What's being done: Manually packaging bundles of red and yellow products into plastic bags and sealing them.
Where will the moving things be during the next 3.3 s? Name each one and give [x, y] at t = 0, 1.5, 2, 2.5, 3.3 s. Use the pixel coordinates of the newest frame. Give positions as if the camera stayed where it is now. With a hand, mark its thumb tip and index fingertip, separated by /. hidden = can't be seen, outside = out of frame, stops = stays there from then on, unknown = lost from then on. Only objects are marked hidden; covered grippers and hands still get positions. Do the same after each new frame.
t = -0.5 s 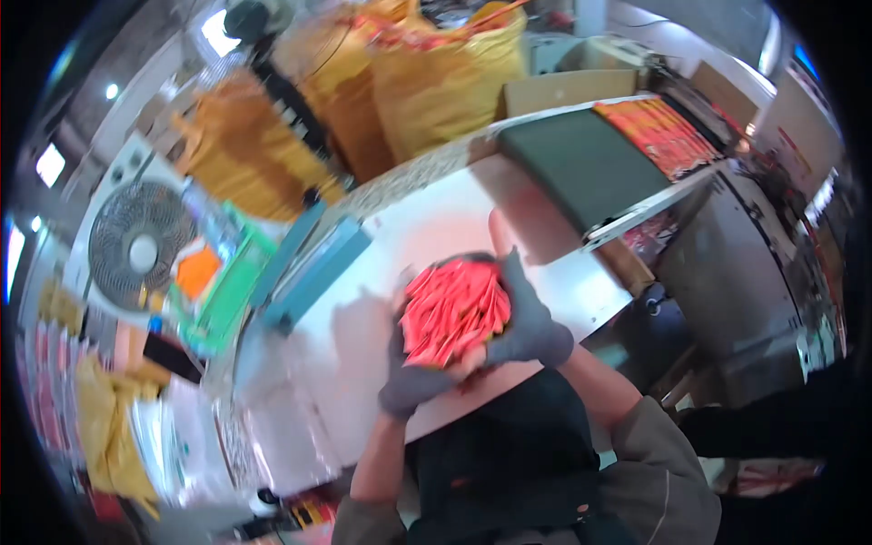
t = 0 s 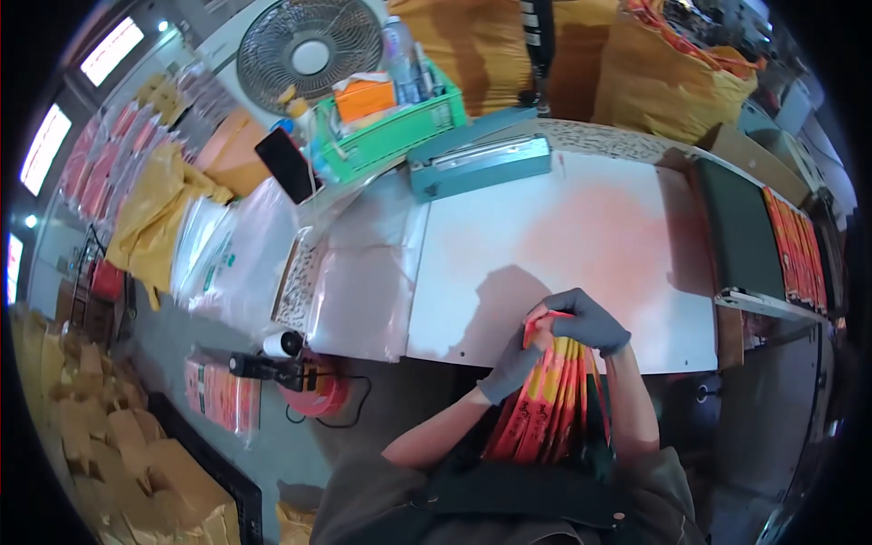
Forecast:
bundle of red and yellow packets: [545, 391] [528, 389] stops
clear plastic bag: hidden [449, 318] [464, 297] [469, 299] [523, 363]
left hand: [552, 338]/[555, 323] [501, 342]/[498, 340] [501, 340]/[496, 327] [484, 323]/[484, 319] [505, 416]/[491, 414]
right hand: [544, 329]/[531, 324] [546, 303]/[538, 272] [511, 310]/[505, 281] [562, 273]/[530, 285] [547, 406]/[558, 354]

